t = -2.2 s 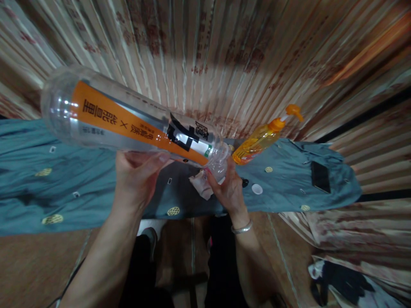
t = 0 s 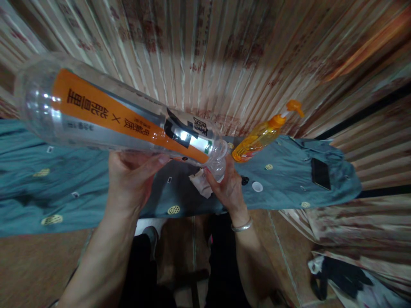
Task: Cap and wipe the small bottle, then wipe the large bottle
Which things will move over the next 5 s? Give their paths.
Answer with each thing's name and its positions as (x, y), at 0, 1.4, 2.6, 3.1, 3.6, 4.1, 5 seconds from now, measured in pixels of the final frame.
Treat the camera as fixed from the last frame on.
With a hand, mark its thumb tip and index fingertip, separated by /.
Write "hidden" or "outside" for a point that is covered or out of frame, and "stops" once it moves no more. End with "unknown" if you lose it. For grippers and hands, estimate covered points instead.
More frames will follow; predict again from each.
left hand: (180, 158)/(155, 161) (177, 157)/(159, 161) (183, 156)/(163, 148) (184, 156)/(162, 154) (181, 156)/(155, 127) (179, 157)/(159, 139) (182, 157)/(165, 146)

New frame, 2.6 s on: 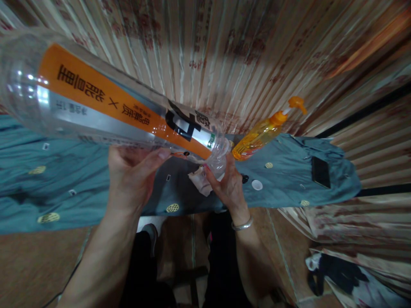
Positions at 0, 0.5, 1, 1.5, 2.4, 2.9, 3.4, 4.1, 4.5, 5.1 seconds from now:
large clear bottle with orange label: (131, 114) (131, 114) (133, 114) (132, 114) (134, 112) (140, 109) (143, 108) (142, 108) (144, 107) (148, 105)
left hand: (182, 151)/(162, 143) (184, 151)/(161, 149) (181, 151)/(154, 121) (179, 152)/(157, 133) (182, 153)/(164, 141) (190, 155)/(169, 140) (190, 156)/(163, 130) (191, 156)/(159, 120) (193, 157)/(140, 92) (198, 154)/(170, 136)

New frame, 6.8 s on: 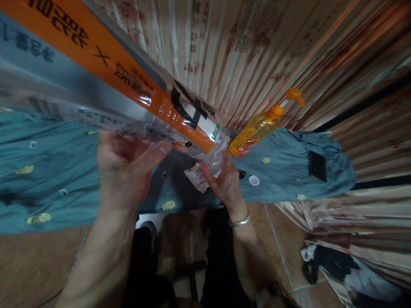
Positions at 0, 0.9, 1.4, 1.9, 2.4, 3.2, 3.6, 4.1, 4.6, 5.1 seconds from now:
large clear bottle with orange label: (127, 88) (130, 85) (131, 84) (132, 83) (133, 82) (136, 81) (138, 80) (142, 80) stops
left hand: (176, 152)/(150, 123) (179, 152)/(152, 127) (178, 153)/(148, 128) (181, 155)/(151, 134) (179, 154)/(149, 129) (183, 155)/(149, 119) (187, 158)/(159, 137) (190, 157)/(161, 126) (193, 156)/(157, 116) (191, 165)/(152, 111)

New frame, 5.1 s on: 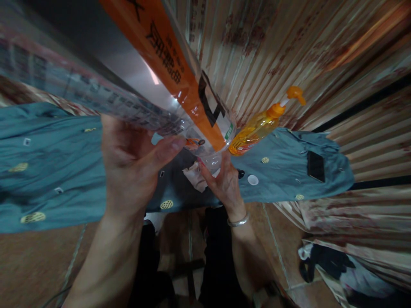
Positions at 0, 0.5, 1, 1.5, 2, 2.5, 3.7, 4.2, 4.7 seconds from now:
large clear bottle with orange label: (148, 70) (137, 73) (123, 93) (141, 118) (151, 139) (153, 150) (136, 148) stops
left hand: (195, 163)/(154, 105) (186, 143)/(150, 116) (168, 134)/(149, 133) (157, 136)/(150, 139) (141, 143)/(143, 146) (136, 161)/(159, 152) (159, 190)/(150, 176) unknown
right hand: (201, 164)/(218, 144) (202, 164)/(219, 143) (203, 163)/(220, 141) (200, 164)/(220, 141) (203, 165)/(221, 143) (201, 165)/(220, 144) (202, 165)/(220, 144) (206, 173)/(231, 145) (237, 160)/(242, 144)

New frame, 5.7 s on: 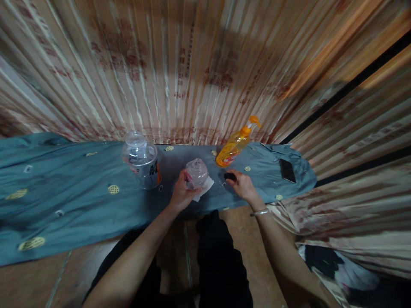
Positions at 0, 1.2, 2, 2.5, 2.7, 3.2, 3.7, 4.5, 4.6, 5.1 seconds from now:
black bottle cap: (229, 177) (199, 167) stops
right hand: (228, 179)/(225, 172) (198, 171)/(204, 168) (196, 169)/(199, 169) (198, 174)/(196, 166) (197, 169)/(202, 168) (196, 172)/(193, 166) (193, 173)/(196, 165) (193, 172)/(198, 163) (195, 172)/(194, 163) (197, 172)/(199, 166)

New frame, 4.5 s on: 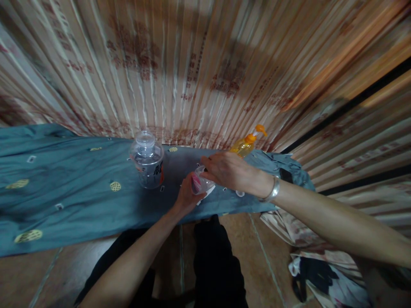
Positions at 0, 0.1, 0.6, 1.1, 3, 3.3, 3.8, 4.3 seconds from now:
small clear bottle with pink label: (201, 181) (201, 181) (201, 179) (200, 178) (196, 171) stops
black bottle cap: (207, 170) (207, 170) (206, 169) (203, 166) (198, 158) (200, 159) stops
crumpled white tissue: (207, 191) (207, 191) (207, 191) (207, 191) hidden (215, 166) (219, 168) (218, 164)
left hand: (206, 193)/(199, 177) (206, 192)/(198, 176) (206, 193)/(198, 176) (204, 192)/(195, 176) (202, 185)/(192, 172) (207, 184)/(195, 169) (204, 185)/(198, 166) (205, 182)/(194, 165)
right hand: (201, 174)/(205, 166) (202, 175)/(201, 166) (204, 175)/(206, 169) (212, 157)/(212, 154) unknown

